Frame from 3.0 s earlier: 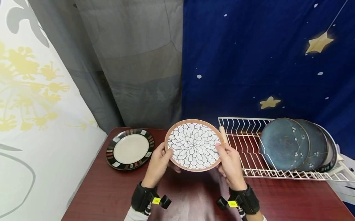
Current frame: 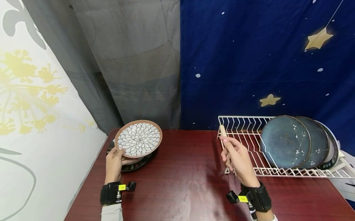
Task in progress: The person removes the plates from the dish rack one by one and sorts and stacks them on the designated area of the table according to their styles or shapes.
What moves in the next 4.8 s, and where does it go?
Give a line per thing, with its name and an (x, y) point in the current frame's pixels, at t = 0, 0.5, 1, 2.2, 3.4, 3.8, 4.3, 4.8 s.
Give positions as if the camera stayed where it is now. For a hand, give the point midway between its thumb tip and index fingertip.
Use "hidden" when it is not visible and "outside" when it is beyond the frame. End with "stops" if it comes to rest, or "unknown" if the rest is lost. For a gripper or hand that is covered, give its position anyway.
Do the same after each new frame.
white petal-patterned plate with brown rim: (139, 139) (135, 141) (135, 142) (132, 145) stops
left hand: (126, 146) (124, 149) (123, 149) (116, 153) (150, 144) (150, 143) stops
right hand: (225, 140) (225, 140) (224, 139) (223, 140) (229, 142) (258, 141) (309, 128) (308, 140)

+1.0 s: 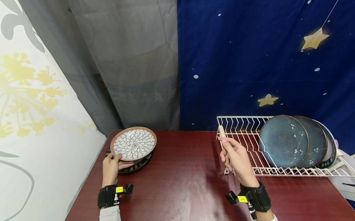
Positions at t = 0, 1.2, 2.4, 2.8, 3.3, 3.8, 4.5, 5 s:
left hand: (122, 151) (115, 155) (149, 145) stops
right hand: (223, 140) (222, 141) (229, 142) (257, 141) (307, 127) (306, 139) (304, 144) (306, 144)

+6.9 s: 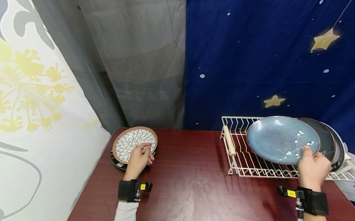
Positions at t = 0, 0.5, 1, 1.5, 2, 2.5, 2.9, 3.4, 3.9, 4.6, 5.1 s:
blue plate with white blossoms: (283, 140) (275, 137) (266, 133) (253, 131) (240, 132) (235, 134) (226, 135) (211, 140) (201, 144) (194, 147) (192, 150)
left hand: (154, 145) (155, 146) (157, 146) (159, 145) (165, 143) (171, 139) (177, 140) (180, 141) (178, 142) (174, 145) (175, 150)
right hand: (307, 150) (298, 145) (290, 141) (278, 141) (266, 139) (261, 140) (253, 141) (238, 144) (227, 146) (216, 151) (215, 152)

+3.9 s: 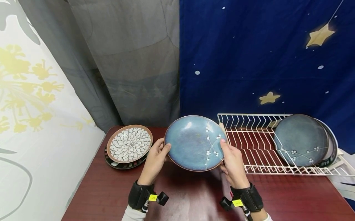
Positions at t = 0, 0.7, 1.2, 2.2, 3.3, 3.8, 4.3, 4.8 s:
blue plate with white blossoms: (196, 143) (189, 146) (188, 148) (187, 152) stops
left hand: (173, 141) (169, 143) (170, 148) (171, 153) (166, 145) (170, 147) stops
right hand: (222, 144) (212, 149) (210, 150) (209, 152) (208, 151) (231, 149) (303, 127) (334, 135)

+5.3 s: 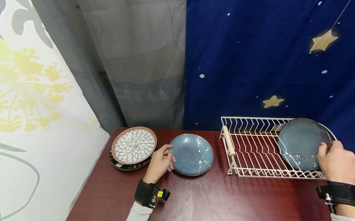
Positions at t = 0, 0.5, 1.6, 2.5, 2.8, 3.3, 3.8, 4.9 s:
blue plate with white blossoms: (305, 144) (303, 144) (314, 138) (299, 137) (294, 138) (280, 137) (267, 131) (235, 131)
right hand: (333, 147) (329, 151) (342, 144) (325, 150) (320, 149) (306, 148) (292, 143) (259, 140)

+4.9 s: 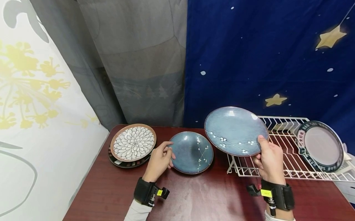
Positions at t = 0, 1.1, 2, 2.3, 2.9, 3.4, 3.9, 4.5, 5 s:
blue plate with white blossoms: (236, 131) (206, 139) (194, 145) (194, 147) (192, 150) stops
right hand: (260, 141) (230, 144) (215, 147) (215, 146) (214, 149) (213, 150) (213, 151) (214, 152) (212, 148)

